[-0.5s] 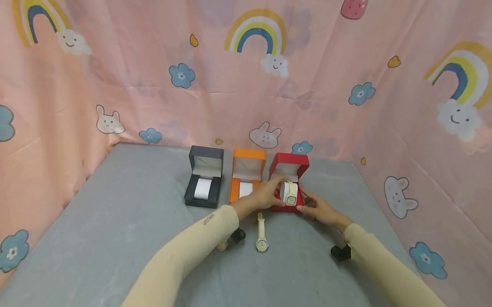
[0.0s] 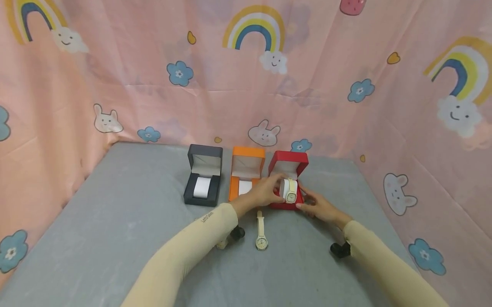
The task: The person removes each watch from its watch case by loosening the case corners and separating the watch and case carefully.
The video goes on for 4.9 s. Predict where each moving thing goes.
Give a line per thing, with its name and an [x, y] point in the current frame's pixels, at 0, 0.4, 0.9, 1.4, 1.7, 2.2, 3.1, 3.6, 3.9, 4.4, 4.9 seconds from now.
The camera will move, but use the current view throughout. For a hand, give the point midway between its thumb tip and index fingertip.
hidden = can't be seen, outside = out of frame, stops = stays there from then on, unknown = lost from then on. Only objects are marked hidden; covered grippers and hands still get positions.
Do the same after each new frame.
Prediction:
cream square-faced watch: [291, 194] [291, 191] [291, 185] [290, 182] [287, 182] [284, 186] [280, 187] [276, 188] [270, 189] [267, 193] [267, 194]
white watch cushion: [288, 191] [288, 189] [288, 183] [287, 182] [284, 182] [282, 186] [278, 188] [274, 189] [268, 190] [265, 193] [264, 196]
left hand: [292, 188] [292, 187] [291, 182] [290, 180] [287, 180] [285, 182] [280, 184] [276, 185] [271, 185] [268, 188] [267, 191]
right hand: [304, 194] [304, 193] [303, 193] [304, 194] [303, 193] [304, 193] [305, 194] [307, 190] [308, 185] [294, 188] [272, 192]

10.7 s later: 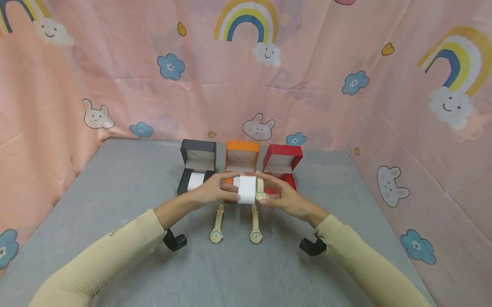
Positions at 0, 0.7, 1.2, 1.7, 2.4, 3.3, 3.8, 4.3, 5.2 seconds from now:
cream square-faced watch: [261, 191] [268, 189] [274, 191] [281, 193] [292, 198] [304, 204] [308, 205] [309, 208] [309, 223]
white watch cushion: [247, 189] [248, 187] [250, 189] [257, 189] [268, 189] [278, 193] [282, 193] [284, 192] [287, 197]
left hand: [248, 184] [248, 182] [252, 184] [258, 184] [269, 184] [279, 187] [283, 188] [285, 189] [287, 193]
right hand: [263, 186] [270, 184] [277, 186] [285, 188] [297, 192] [307, 199] [312, 201] [313, 203] [312, 217]

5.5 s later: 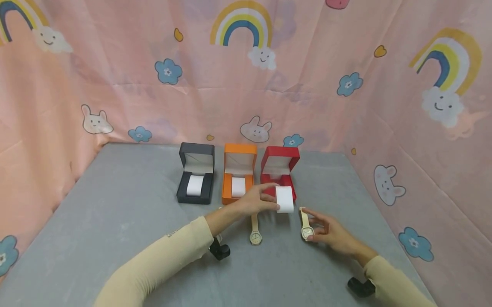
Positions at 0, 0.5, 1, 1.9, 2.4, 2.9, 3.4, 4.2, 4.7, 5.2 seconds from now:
white watch cushion: [284, 200] [284, 200] [283, 198] [283, 193] [283, 186] [283, 183] [283, 181] [283, 183] stops
left hand: [286, 195] [285, 195] [285, 193] [285, 189] [285, 182] stops
right hand: [309, 222] [307, 225] [307, 224] [312, 216] [316, 206] [316, 202] [315, 202] [315, 199] [311, 194] [310, 193]

